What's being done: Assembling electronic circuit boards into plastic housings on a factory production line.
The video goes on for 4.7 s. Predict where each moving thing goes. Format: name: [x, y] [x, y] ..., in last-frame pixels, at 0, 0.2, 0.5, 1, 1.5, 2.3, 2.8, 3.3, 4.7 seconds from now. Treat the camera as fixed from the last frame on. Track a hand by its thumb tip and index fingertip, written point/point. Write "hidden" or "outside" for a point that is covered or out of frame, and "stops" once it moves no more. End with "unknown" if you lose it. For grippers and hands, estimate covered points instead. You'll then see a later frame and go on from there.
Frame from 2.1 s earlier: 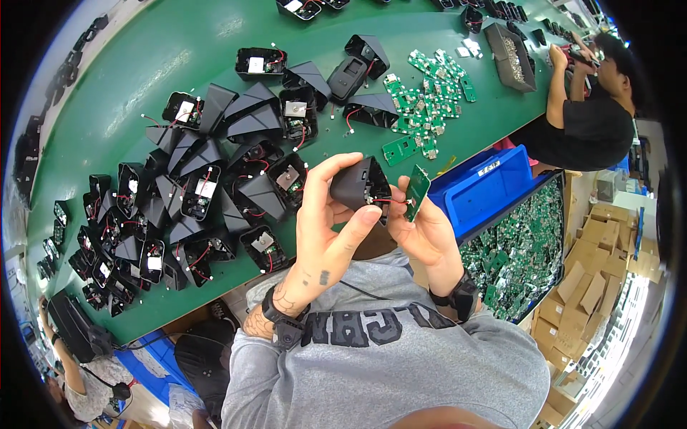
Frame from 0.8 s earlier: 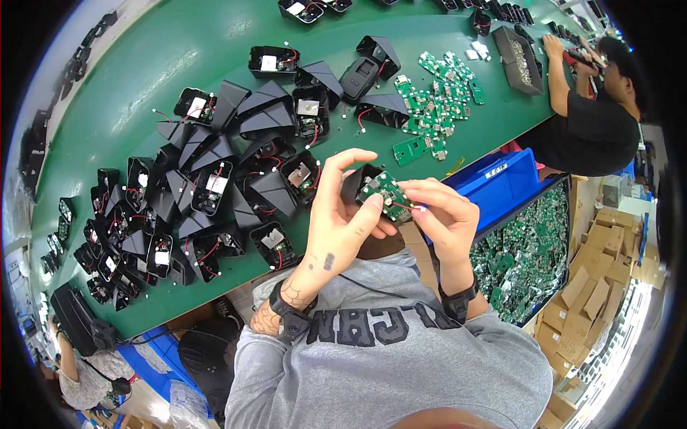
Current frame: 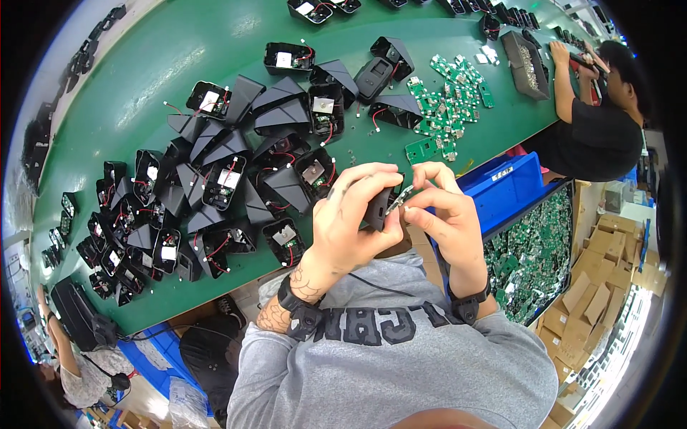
black plastic housing: [380, 204] [380, 206] [389, 210] [385, 198] [381, 189] [386, 190] [405, 194] [412, 202] [158, 90]
green circuit board: [400, 198] [404, 201] [413, 201] [406, 203] [407, 206] [406, 202] [410, 200] [409, 206] [160, 90]
black plastic housing: [310, 10] [310, 10] [310, 10] [310, 10] [310, 10] [310, 10] [310, 10] [310, 10] [282, 24]
left hand: [387, 210]/[391, 176] [390, 214]/[398, 181] [388, 222]/[408, 195] [401, 214]/[374, 167] [400, 211]/[366, 168] [390, 203]/[389, 152] [398, 211]/[388, 147] [396, 219]/[400, 164] [280, 18]/[269, 7]
right hand: [404, 220]/[407, 213] [404, 220]/[410, 215] [407, 223]/[408, 218] [417, 213]/[421, 196] [410, 220]/[417, 201] [411, 198]/[424, 180] [409, 200]/[403, 154] [410, 209]/[410, 169] [468, 126]/[467, 121]

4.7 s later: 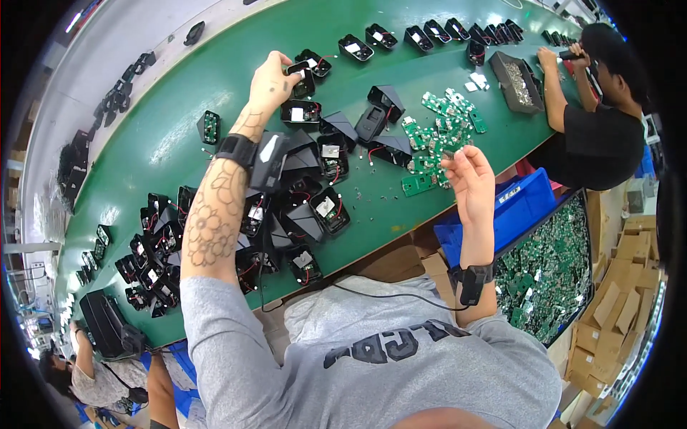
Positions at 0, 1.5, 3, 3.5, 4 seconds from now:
black plastic housing: [301, 79] [375, 237] [360, 229] stops
green circuit board: [451, 157] [385, 205] [366, 220] [375, 218] [380, 216]
left hand: [299, 74]/[288, 64] [363, 234]/[363, 203] [363, 230]/[354, 203] [365, 230]/[359, 208] [367, 236]/[370, 216]
right hand: [460, 154]/[460, 150] [401, 211]/[402, 210] [384, 231]/[379, 223] [378, 234]/[381, 229] [381, 235]/[388, 231]

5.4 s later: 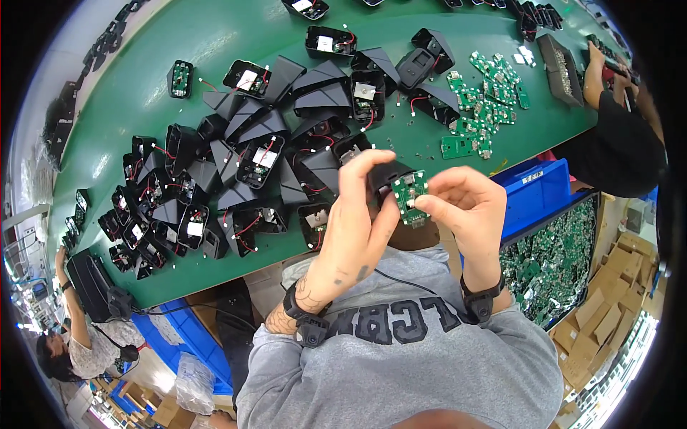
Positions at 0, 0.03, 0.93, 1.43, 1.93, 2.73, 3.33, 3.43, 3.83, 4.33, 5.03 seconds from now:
black plastic housing: [389, 183] [392, 186] [407, 200] [405, 191] [408, 197] [213, 37] [180, 64] stops
green circuit board: [411, 197] [413, 198] [408, 203] [406, 196] [406, 197] [213, 34] [177, 64] stops
black plastic housing: [247, 78] [247, 78] [247, 78] [247, 78] [247, 78] [247, 78] [259, 47] [263, 57] [261, 64] [258, 76] [258, 76]
black plastic housing: [306, 6] [306, 6] [306, 6] [306, 6] [306, 6] [306, 6] [306, 6] [306, 6] [286, 12] [360, 124] [363, 191]
green circuit board: hidden hidden hidden hidden hidden hidden [514, 126] [513, 130] [508, 127] [470, 154] [400, 221]
left hand: [397, 201]/[399, 156] [394, 200]/[395, 154] [409, 225]/[389, 147] [409, 218]/[383, 145] [404, 210]/[403, 164] [226, 48]/[209, 38] [263, 59]/[258, 35] [262, 66]/[264, 40] [293, 11]/[268, 16] [349, 97]/[356, 66] [380, 181]/[364, 138]
right hand: [419, 201]/[429, 184] [420, 201]/[430, 184] [414, 209]/[404, 164] [414, 202]/[404, 163] [408, 202]/[408, 168] [483, 118]/[491, 103] [522, 129]/[522, 119] [520, 133]/[522, 120] [503, 129]/[510, 116] [485, 154]/[488, 132] [409, 218]/[415, 194]

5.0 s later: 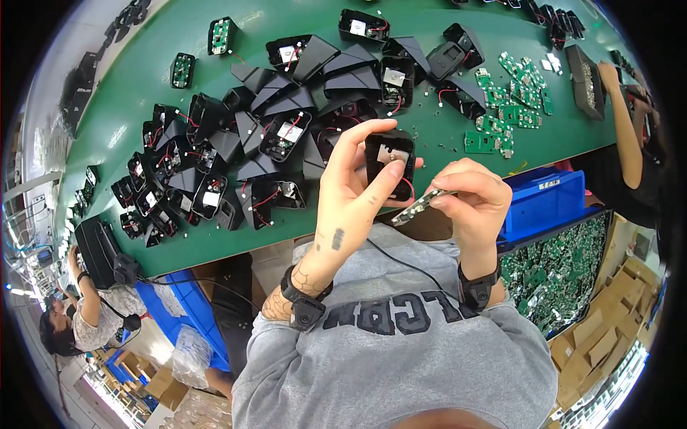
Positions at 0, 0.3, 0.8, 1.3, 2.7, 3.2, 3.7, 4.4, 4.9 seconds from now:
black plastic housing: [390, 167] [407, 175] [405, 176] [398, 180] [393, 182] [402, 187] [406, 192] [397, 189] [407, 178]
green circuit board: [419, 207] [426, 182] [423, 176] [423, 169] [417, 165] [424, 172] [427, 178] [419, 174] [433, 177]
left hand: [402, 164]/[390, 121] [414, 181]/[411, 140] [420, 195]/[403, 143] [413, 184]/[395, 146] [405, 181]/[392, 146] [411, 184]/[406, 157] [413, 186]/[410, 160] [409, 191]/[398, 158] [420, 206]/[414, 146]
right hand: [428, 205]/[436, 181] [434, 181]/[441, 156] [434, 201]/[437, 192] [438, 194]/[435, 189] [419, 180]/[426, 178] [421, 185]/[425, 185] [424, 187]/[421, 186] [416, 190]/[426, 177] [440, 175]/[439, 169]

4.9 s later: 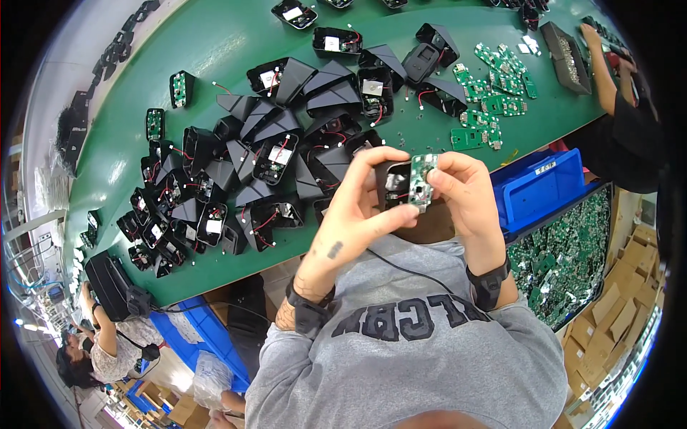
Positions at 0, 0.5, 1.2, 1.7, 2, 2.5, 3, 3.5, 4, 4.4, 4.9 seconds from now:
black plastic housing: [395, 186] [395, 175] [409, 186] [330, 96] [226, 52] [210, 71] stops
green circuit board: [422, 181] [410, 193] [410, 187] [336, 96] [226, 48] [211, 71] stops
black plastic housing: [293, 14] [293, 14] [293, 14] [293, 14] [293, 14] [290, 18] [429, 120] [379, 171] [389, 177] [394, 176] [388, 172]
green circuit board: hidden hidden hidden hidden hidden [521, 120] [496, 133] [431, 208] [429, 188] [411, 181] [408, 172]
left hand: [413, 211]/[400, 153] [402, 193]/[395, 144] [412, 200]/[403, 152] [302, 132]/[291, 93] [221, 63]/[205, 53] [278, 27]/[265, 18] [362, 143]/[352, 98] [382, 181]/[357, 131] [393, 188]/[371, 136] [410, 203]/[375, 137] [408, 197]/[368, 135]
right hand: [430, 178]/[428, 172] [417, 192]/[423, 174] [411, 193]/[406, 152] [521, 110]/[524, 101] [516, 115]/[526, 104] [520, 124]/[522, 119] [511, 140]/[512, 131] [440, 210]/[440, 194] [436, 188]/[438, 175] [431, 202]/[430, 192] [431, 195]/[428, 191]

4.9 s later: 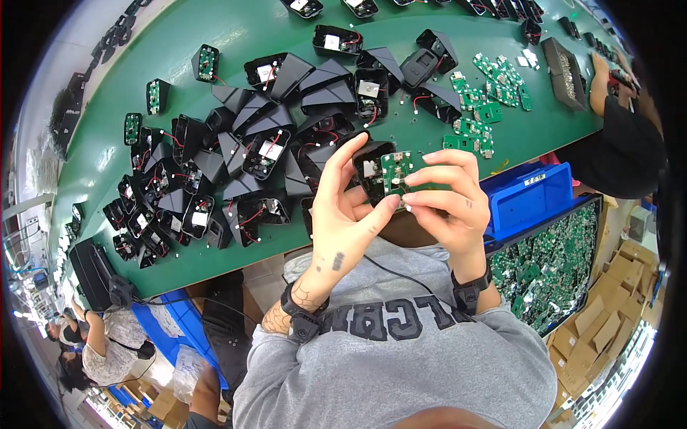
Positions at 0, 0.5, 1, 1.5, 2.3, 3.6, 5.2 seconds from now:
black plastic housing: [378, 174] [390, 173] [380, 175] [384, 183] [374, 194] [451, 219] [402, 180]
green circuit board: [398, 175] [414, 173] [411, 174] [415, 167] [376, 187] [380, 170] [399, 186]
left hand: [396, 200]/[360, 135] [408, 202]/[375, 142] [391, 194]/[362, 159] [389, 195]/[366, 170] [375, 202]/[342, 184] [390, 191]/[364, 129] [394, 197]/[388, 142]
right hand: [419, 199]/[417, 195] [421, 183]/[426, 177] [410, 193]/[407, 198] [411, 185]/[402, 200] [378, 197]/[376, 179] [388, 186]/[401, 198] [397, 189]/[401, 147]

